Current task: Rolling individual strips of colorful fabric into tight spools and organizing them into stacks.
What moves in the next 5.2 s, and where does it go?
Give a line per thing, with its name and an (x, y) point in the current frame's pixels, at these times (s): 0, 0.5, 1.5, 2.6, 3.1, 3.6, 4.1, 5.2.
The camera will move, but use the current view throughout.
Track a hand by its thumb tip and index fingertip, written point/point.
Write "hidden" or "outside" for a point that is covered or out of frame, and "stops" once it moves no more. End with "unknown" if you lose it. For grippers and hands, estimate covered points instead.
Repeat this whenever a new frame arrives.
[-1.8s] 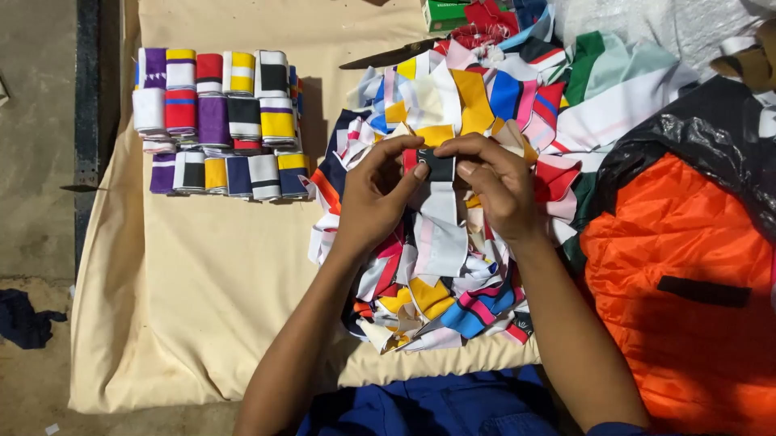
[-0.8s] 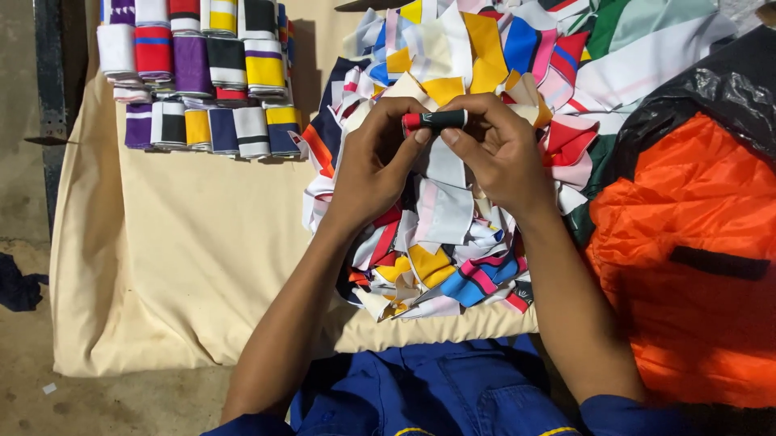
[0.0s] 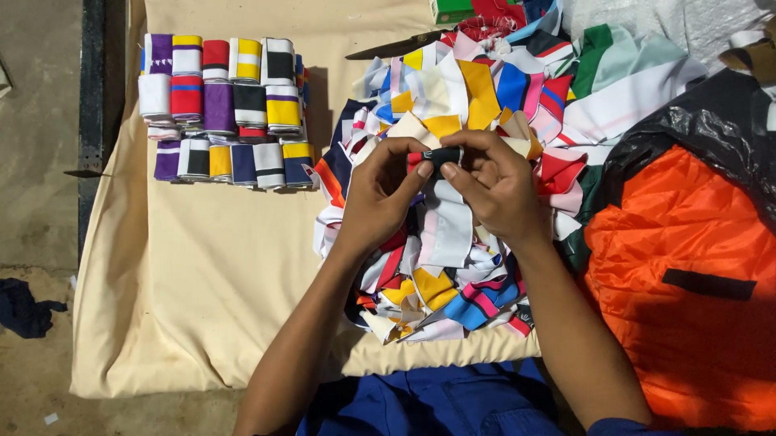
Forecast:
left hand: (427, 169)/(424, 149) (422, 162)/(420, 145) (417, 161)/(425, 140) (422, 169)/(423, 145) (425, 167)/(428, 141) (441, 177)/(427, 134) (438, 177)/(421, 136) (421, 158)/(424, 139)
right hand: (448, 171)/(446, 141) (443, 169)/(442, 156) (457, 168)/(449, 148) (452, 161)/(448, 145) (470, 168)/(451, 145) (451, 167)/(446, 149) (450, 170)/(442, 156) (449, 171)/(448, 149)

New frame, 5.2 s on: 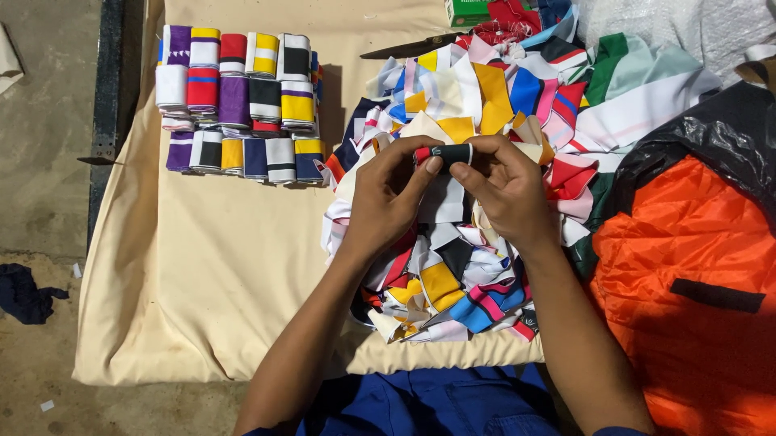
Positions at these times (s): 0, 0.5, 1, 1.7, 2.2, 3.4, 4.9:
black and red fabric strip with white lettering: (444, 157) (450, 159) (444, 158) (452, 162) (448, 156) (295, 155) (304, 155)
navy and orange fabric strip with pale backing: (338, 163) (338, 163) (338, 163) (338, 163) (338, 163) hidden (412, 183)
left hand: (435, 157)/(439, 138) (441, 176)/(440, 140) (442, 167)/(436, 134) (429, 158)/(438, 139) (441, 166)/(434, 141) (338, 213)/(333, 204) (390, 228)/(378, 185)
right hand: (461, 171)/(461, 150) (471, 165)/(468, 146) (468, 164)/(469, 126) (465, 164)/(460, 145) (462, 161)/(462, 123) (307, 150)/(312, 140) (431, 184)/(437, 186)

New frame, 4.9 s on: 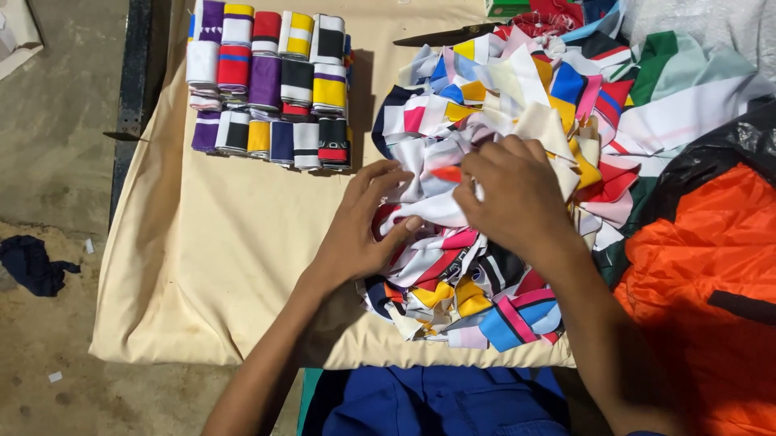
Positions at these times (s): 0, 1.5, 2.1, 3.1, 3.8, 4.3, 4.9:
navy and orange fabric strip with pale backing: (446, 177) (651, 146) (601, 154) (536, 183) (501, 214) (558, 177) (501, 175)
left hand: (422, 222)/(411, 177) (674, 160)/(670, 143) (546, 201)/(560, 193) (550, 145)/(505, 136) (501, 134)/(494, 118) (567, 192)/(585, 152) (494, 90)/(504, 54)
right hand: (464, 179)/(470, 182) (682, 154)/(633, 176) (636, 182)/(598, 178) (526, 238)/(500, 239) (499, 324)/(545, 340) (552, 219)/(560, 187) (498, 277)/(533, 290)

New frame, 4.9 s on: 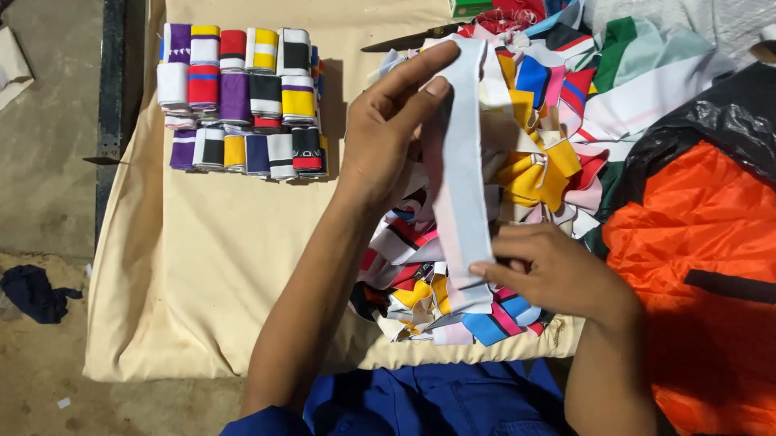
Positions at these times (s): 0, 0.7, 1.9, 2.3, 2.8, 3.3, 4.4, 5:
navy and orange fabric strip with pale backing: (461, 170) (469, 162) (448, 154) (449, 152) (447, 158) (446, 158) (438, 166) (437, 157)
left hand: (443, 87)/(451, 52) (464, 118)/(454, 74) (451, 143)/(445, 126) (439, 151)/(448, 139) (440, 154)/(443, 135) (434, 155)/(442, 139) (414, 154)/(434, 148) (433, 157)/(435, 137)
right hand: (474, 271)/(509, 282) (461, 233)/(510, 248) (470, 150)/(463, 129) (473, 148)/(463, 137) (463, 156)/(460, 133) (459, 159)/(459, 147) (462, 159)/(448, 160) (452, 152)/(450, 144)

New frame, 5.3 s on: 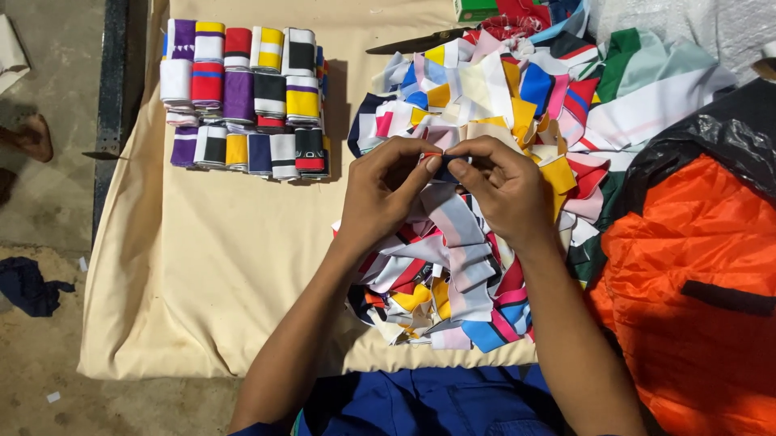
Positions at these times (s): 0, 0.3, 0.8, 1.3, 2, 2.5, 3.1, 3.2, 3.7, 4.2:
left hand: (439, 158)/(442, 148) (444, 165)/(440, 143) (439, 174)/(442, 154) (411, 164)/(438, 159) (438, 160)/(443, 145) (436, 164)/(442, 149) (420, 166)/(442, 158) (434, 168)/(444, 154) (456, 185)/(427, 102) (453, 178)/(437, 123)
right hand: (453, 162)/(452, 154) (461, 168)/(460, 158) (466, 168)/(467, 157) (473, 170)/(462, 162) (456, 170)/(459, 153) (459, 172)/(458, 161) (482, 171)/(468, 154) (471, 171)/(465, 141) (451, 169)/(449, 155) (461, 160)/(461, 147)

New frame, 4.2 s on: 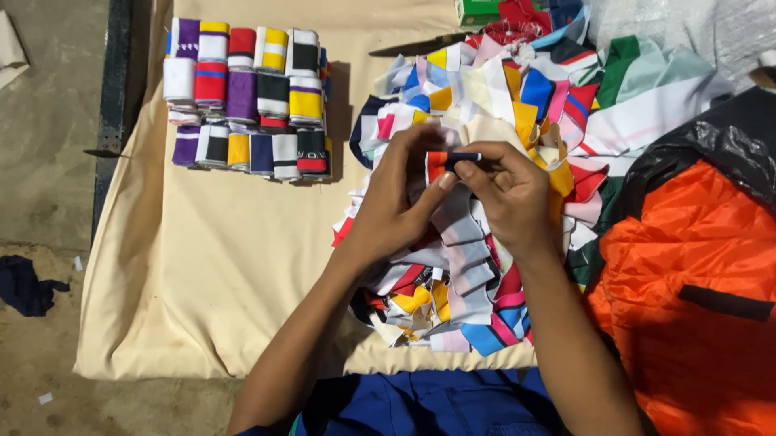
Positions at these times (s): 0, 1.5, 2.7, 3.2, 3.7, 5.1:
left hand: (453, 180)/(438, 125) (449, 170)/(445, 154) (416, 157)/(445, 142) (440, 169)/(442, 156) (436, 170)/(444, 155) (456, 183)/(445, 122)
right hand: (461, 162)/(461, 150) (461, 166)/(456, 160) (485, 173)/(470, 155) (459, 173)/(459, 155) (461, 172)/(459, 158) (465, 167)/(458, 142)

